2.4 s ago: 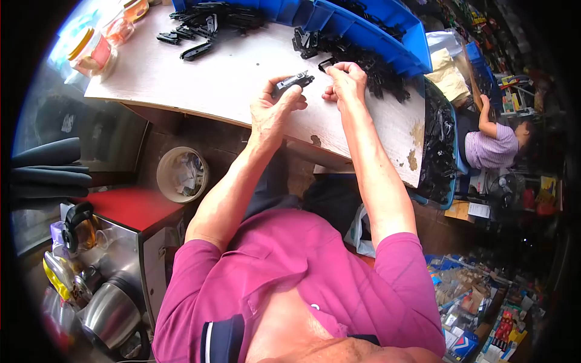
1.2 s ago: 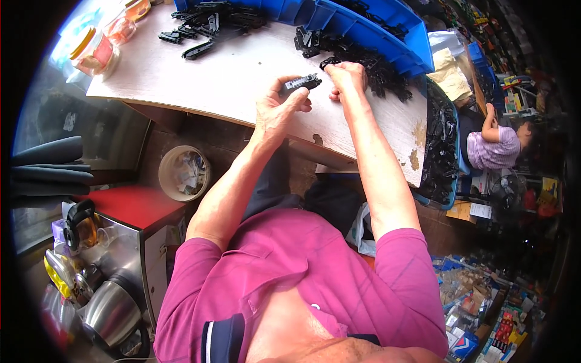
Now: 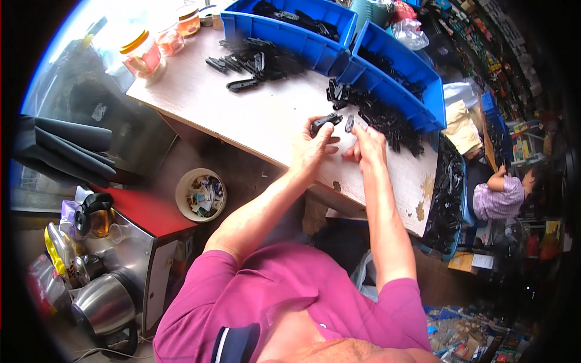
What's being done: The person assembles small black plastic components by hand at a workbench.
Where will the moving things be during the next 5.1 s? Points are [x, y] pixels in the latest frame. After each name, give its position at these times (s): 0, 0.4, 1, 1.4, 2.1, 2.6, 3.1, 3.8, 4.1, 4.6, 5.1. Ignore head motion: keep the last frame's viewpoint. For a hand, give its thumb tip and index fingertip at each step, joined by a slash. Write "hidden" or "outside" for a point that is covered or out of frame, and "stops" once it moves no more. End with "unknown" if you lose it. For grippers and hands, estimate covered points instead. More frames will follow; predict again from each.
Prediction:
black stapler-like plastic body: [326, 122] [334, 125] [316, 116] [322, 124] [324, 123] [338, 131] [341, 141] [345, 148] [344, 149] [343, 147] [356, 160]
black U-shaped plastic cover: [350, 123] [351, 130] [350, 118] [348, 120] [360, 128] [348, 143] [358, 141] [359, 148] [358, 149] [354, 151] [363, 165]
left hand: [331, 125]/[327, 119] [338, 133]/[336, 123] [321, 122]/[316, 112] [325, 131]/[320, 121] [329, 130]/[324, 120] [343, 137]/[339, 126] [343, 149]/[341, 138] [344, 155]/[345, 144] [343, 155]/[344, 144] [347, 146]/[344, 147] [357, 154]/[355, 159]
right hand: [354, 127]/[353, 133] [346, 135]/[344, 139] [362, 139]/[361, 143] [348, 127]/[353, 124] [356, 120]/[355, 125] [355, 137]/[352, 144] [370, 136]/[366, 147] [370, 142]/[366, 152] [369, 143]/[365, 152] [361, 148]/[357, 157] [372, 158]/[359, 165]

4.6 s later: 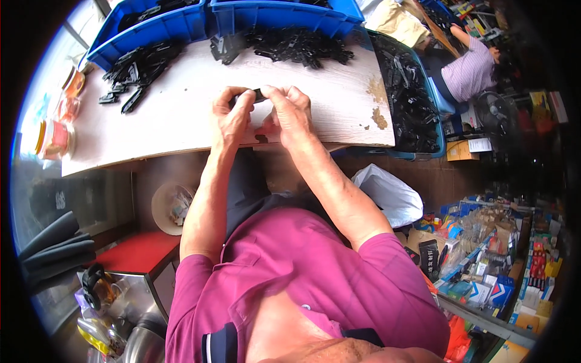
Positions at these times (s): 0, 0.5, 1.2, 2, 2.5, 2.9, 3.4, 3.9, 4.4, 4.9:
black stapler-like plastic body: [249, 96] [268, 102] hidden hidden hidden hidden hidden hidden hidden hidden
black U-shaped plastic cover: [260, 94] [276, 103] hidden hidden hidden hidden hidden hidden hidden hidden
black stapler-like plastic body: [133, 100] [133, 100] [133, 100] [133, 100] [133, 100] [133, 100] [133, 100] [133, 100] [133, 100] [148, 99]
small black slotted clip: hidden hidden hidden hidden hidden [315, 87] [305, 90] [298, 92] [286, 109] [288, 102]
left hand: [252, 93]/[252, 95] [265, 95]/[267, 101] [279, 107]/[279, 105] [283, 108]/[280, 108] [284, 108]/[281, 107] [305, 95]/[302, 91] [296, 83]/[297, 83] [294, 93]/[298, 83] [267, 95]/[259, 86] [151, 103]/[145, 98]
right hand: [266, 87]/[271, 97] [284, 90]/[275, 105] [410, 82]/[400, 95] [338, 58]/[344, 63] [350, 70]/[353, 76] [328, 86]/[325, 91] [310, 88]/[312, 87] [301, 93]/[300, 89] [293, 101]/[295, 103] [297, 95]/[298, 97]

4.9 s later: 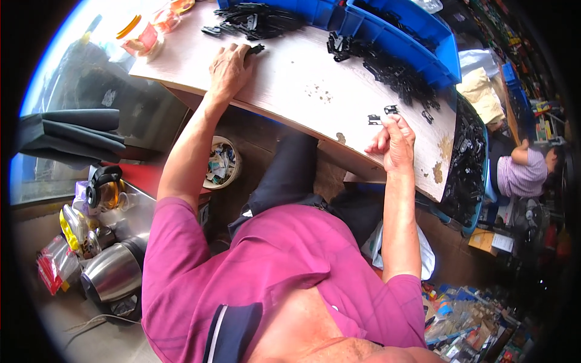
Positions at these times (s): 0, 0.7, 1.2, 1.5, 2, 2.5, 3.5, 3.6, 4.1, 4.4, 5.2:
black stapler-like plastic body: [251, 52] [353, 108] [352, 111] [353, 112] [346, 108] [321, 84] [335, 84] [336, 84] [342, 98] [342, 100] [361, 111]
small black slotted clip: [375, 120] [366, 110] [364, 113] [363, 114] hidden hidden hidden hidden hidden hidden hidden
black U-shaped plastic cover: hidden hidden hidden hidden hidden hidden [347, 96] [348, 96] [354, 92] [356, 95] [366, 114]
left hand: [253, 56]/[249, 50] [353, 117]/[356, 107] [352, 120]/[358, 109] [350, 121]/[356, 113] [358, 110]/[358, 112] [327, 92]/[323, 82] [340, 89]/[336, 78] [341, 90]/[337, 79] [345, 106]/[345, 98] [343, 108]/[345, 102] [360, 105]/[358, 108]
right hand: [386, 118]/[385, 120] [379, 108]/[379, 112] [376, 110]/[378, 115] [373, 112]/[376, 114] [363, 108]/[367, 113] [350, 61]/[351, 69] [354, 88]/[352, 95] [354, 89]/[353, 96] [366, 90]/[363, 96] [362, 96]/[360, 99] [379, 108]/[367, 122]

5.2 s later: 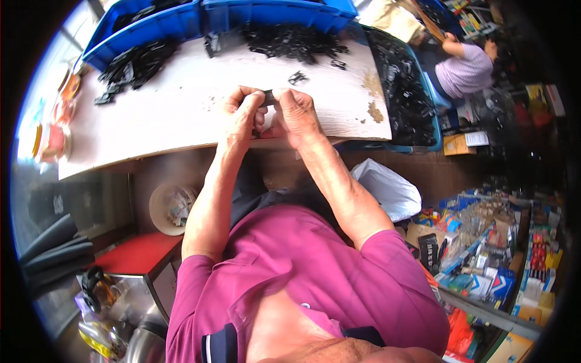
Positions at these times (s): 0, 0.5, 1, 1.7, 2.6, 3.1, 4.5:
black stapler-like plastic body: [263, 97] [366, 88] hidden hidden hidden hidden hidden
small black slotted clip: [297, 78] [303, 77] [303, 78] [301, 90] [292, 96] [291, 97] [282, 101]
black stapler-like plastic body: hidden hidden hidden hidden hidden [211, 78] [273, 105]
left hand: [260, 92]/[261, 96] [299, 86]/[296, 80] [298, 80]/[298, 85] [307, 97]/[304, 85] [136, 74]/[141, 58] [204, 89]/[206, 72] [274, 112]/[275, 97]
right hand: [279, 85]/[275, 105] [383, 89]/[378, 112] [369, 81]/[363, 80] [312, 90]/[312, 95] [304, 93]/[304, 95] [303, 92]/[302, 97] [292, 95]/[296, 102]

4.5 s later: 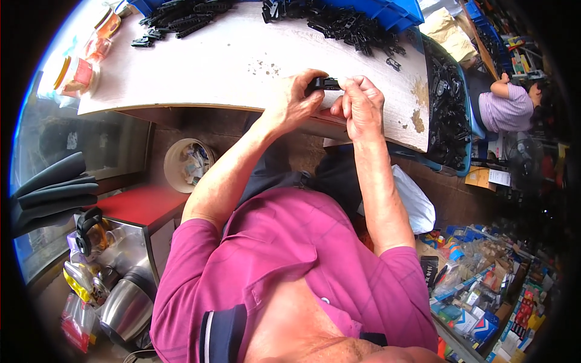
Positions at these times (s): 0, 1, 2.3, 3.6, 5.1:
black stapler-like plastic body: [320, 84] [287, 59] [292, 54] [321, 79] hidden
black U-shaped plastic cover: hidden hidden [318, 67] [332, 80] hidden
left hand: [320, 92]/[324, 78] [295, 65]/[288, 54] [299, 61]/[293, 49] [324, 76]/[322, 77] [351, 86]/[351, 79]
right hand: [343, 80]/[345, 88] [322, 28]/[327, 27] [329, 65]/[326, 74] [343, 72]/[330, 86] [393, 68]/[393, 70]

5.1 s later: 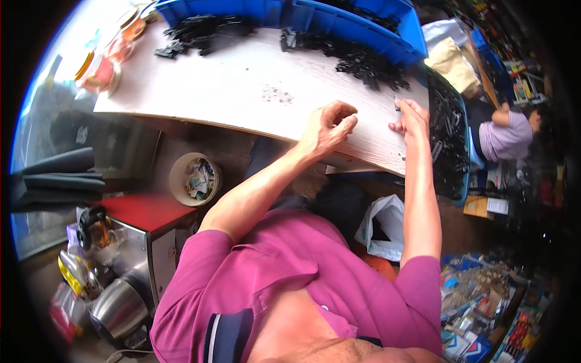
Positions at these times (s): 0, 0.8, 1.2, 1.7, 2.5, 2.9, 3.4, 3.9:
small black slotted clip: [397, 104] [333, 114] [333, 114] [332, 115] [333, 115] [345, 103] [337, 109] hidden
black stapler-like plastic body: hidden [210, 50] [218, 50] [231, 60] [258, 85] [317, 103] [324, 110] [318, 111]
left hand: [354, 118]/[354, 111] [302, 83]/[295, 70] [220, 60]/[213, 55] [230, 68]/[230, 60] [256, 89]/[252, 80] [317, 109]/[314, 98] [323, 119]/[325, 108] [330, 109]/[330, 103]
right hand: [395, 100]/[395, 102] [346, 107]/[344, 113] [345, 107]/[342, 112] [343, 108]/[344, 114] [344, 108]/[343, 114] [357, 101]/[353, 108] [350, 103]/[348, 109] [339, 104]/[342, 110]

